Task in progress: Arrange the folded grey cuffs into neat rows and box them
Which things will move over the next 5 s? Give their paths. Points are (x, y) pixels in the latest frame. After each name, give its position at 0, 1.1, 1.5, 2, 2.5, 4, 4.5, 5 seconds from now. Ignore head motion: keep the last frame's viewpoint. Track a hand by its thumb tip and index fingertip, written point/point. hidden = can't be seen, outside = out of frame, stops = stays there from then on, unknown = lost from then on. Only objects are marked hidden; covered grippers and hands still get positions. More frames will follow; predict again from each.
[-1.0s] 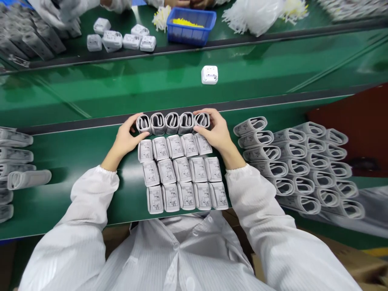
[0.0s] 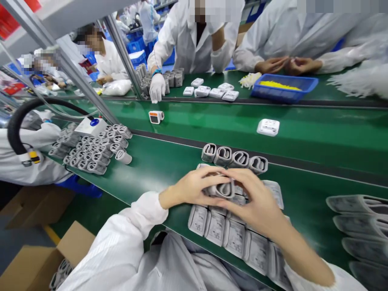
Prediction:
folded grey cuff: (221, 188) (111, 177) (113, 179) (115, 177) (114, 172) (115, 168) (116, 163) hidden
folded grey cuff: (124, 157) (124, 157) (115, 169) (122, 164) (122, 164) (122, 164) (122, 164) hidden
left hand: (221, 201)/(227, 180) (118, 173)/(106, 160) (118, 177)/(112, 171) (121, 175)/(111, 162) (121, 169)/(114, 156) (119, 163)/(112, 157) (120, 156)/(109, 147) (125, 148)/(119, 135)
right hand: (218, 195)/(221, 173) (283, 189)/(293, 179) (282, 189)/(292, 180) (281, 187)/(291, 179) (281, 187)/(290, 179) (280, 185)/(286, 178) stops

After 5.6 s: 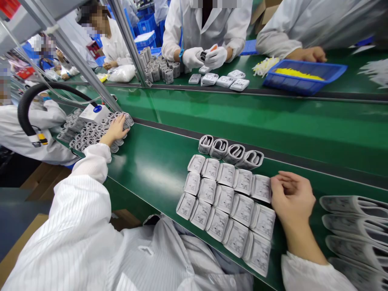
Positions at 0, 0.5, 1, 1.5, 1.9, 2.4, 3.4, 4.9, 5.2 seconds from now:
row of five folded grey cuffs: (226, 174) (226, 174) (227, 171) (235, 168) (235, 169) (233, 169) stops
left hand: (129, 129)/(125, 115) (137, 128)/(135, 117) (199, 153)/(195, 153) (202, 158)/(203, 154) (198, 157)/(203, 155) (198, 156)/(202, 152) (200, 156)/(202, 152) (195, 154)/(197, 151) (193, 154)/(198, 150)
right hand: (270, 179)/(280, 174) (268, 178)/(274, 173) (261, 175)/(259, 175) (276, 176)/(276, 173) (281, 177)/(277, 176) (284, 177)/(274, 180) (281, 175)/(273, 180) (279, 175)/(271, 177) (282, 176)/(272, 177)

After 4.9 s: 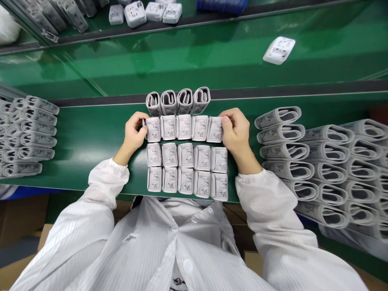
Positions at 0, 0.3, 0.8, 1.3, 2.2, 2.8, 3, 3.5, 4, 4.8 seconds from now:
row of five folded grey cuffs: (184, 127) (183, 126) (183, 126) (182, 125) (183, 124) (183, 124) (182, 124) (182, 124) (186, 115) (187, 117)
left hand: (147, 126)/(148, 122) (145, 128)/(148, 121) (145, 127)/(147, 121) (145, 125)/(147, 120) (145, 121)/(141, 121) (147, 123)/(144, 121) (146, 123)/(144, 120) (147, 120)/(144, 120) (151, 130)/(143, 127) (150, 132)/(149, 131)
right hand: (222, 116)/(218, 121) (224, 117)/(218, 121) (227, 116)/(219, 121) (227, 116)/(218, 121) (227, 113)/(223, 120) (226, 114)/(221, 120) (225, 114)/(221, 120) (225, 113)/(220, 120) (221, 120)/(226, 121) unknown

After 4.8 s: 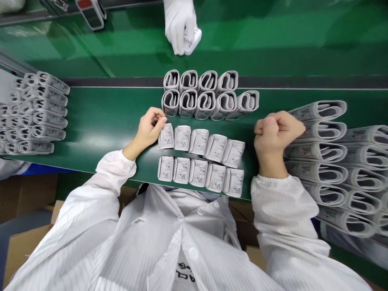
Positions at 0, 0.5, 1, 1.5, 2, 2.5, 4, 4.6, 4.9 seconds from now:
row of five folded grey cuffs: (199, 141) (193, 139) (195, 141) (195, 135) (196, 135) (196, 133) (197, 132) stops
left hand: (165, 118)/(163, 118) (146, 113)/(156, 114) (162, 117)/(154, 127) (151, 110)/(155, 119) (151, 108)/(154, 118) (151, 108)/(153, 118) (156, 113)/(164, 124) (164, 115)/(163, 120) (164, 114)/(162, 119)

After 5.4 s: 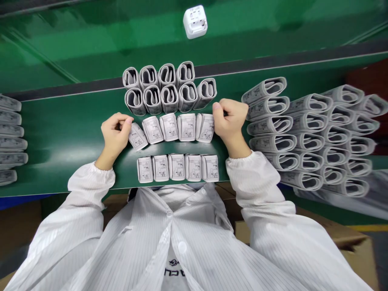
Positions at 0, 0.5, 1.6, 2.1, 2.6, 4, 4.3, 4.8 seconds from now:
row of five folded grey cuffs: (177, 167) (177, 167) (177, 167) (177, 167) (177, 167) (174, 151) stops
left hand: (131, 116)/(130, 123) (131, 116)/(130, 122) (131, 116)/(131, 121) (129, 120)/(127, 123) (149, 189)/(154, 162) (135, 144)/(138, 148) (137, 143)/(137, 150) (138, 143)/(134, 151)
right hand: (211, 102)/(222, 117) (214, 101)/(222, 117) (219, 92)/(214, 114) (218, 103)/(215, 117) (213, 139)/(220, 144) (205, 136)/(220, 147) stops

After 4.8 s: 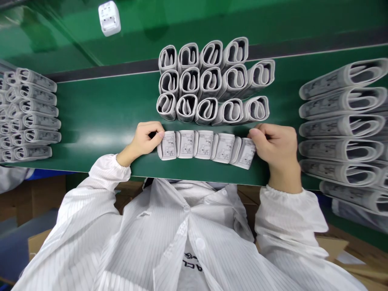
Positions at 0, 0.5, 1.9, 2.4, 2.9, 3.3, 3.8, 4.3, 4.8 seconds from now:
right hand: (244, 130)/(257, 145) (247, 129)/(260, 145) (254, 128)/(260, 145) (252, 127)/(260, 144) (252, 127)/(261, 144) (253, 126)/(262, 143) (272, 126)/(262, 143) (273, 126)/(263, 143) (274, 125)/(267, 141)

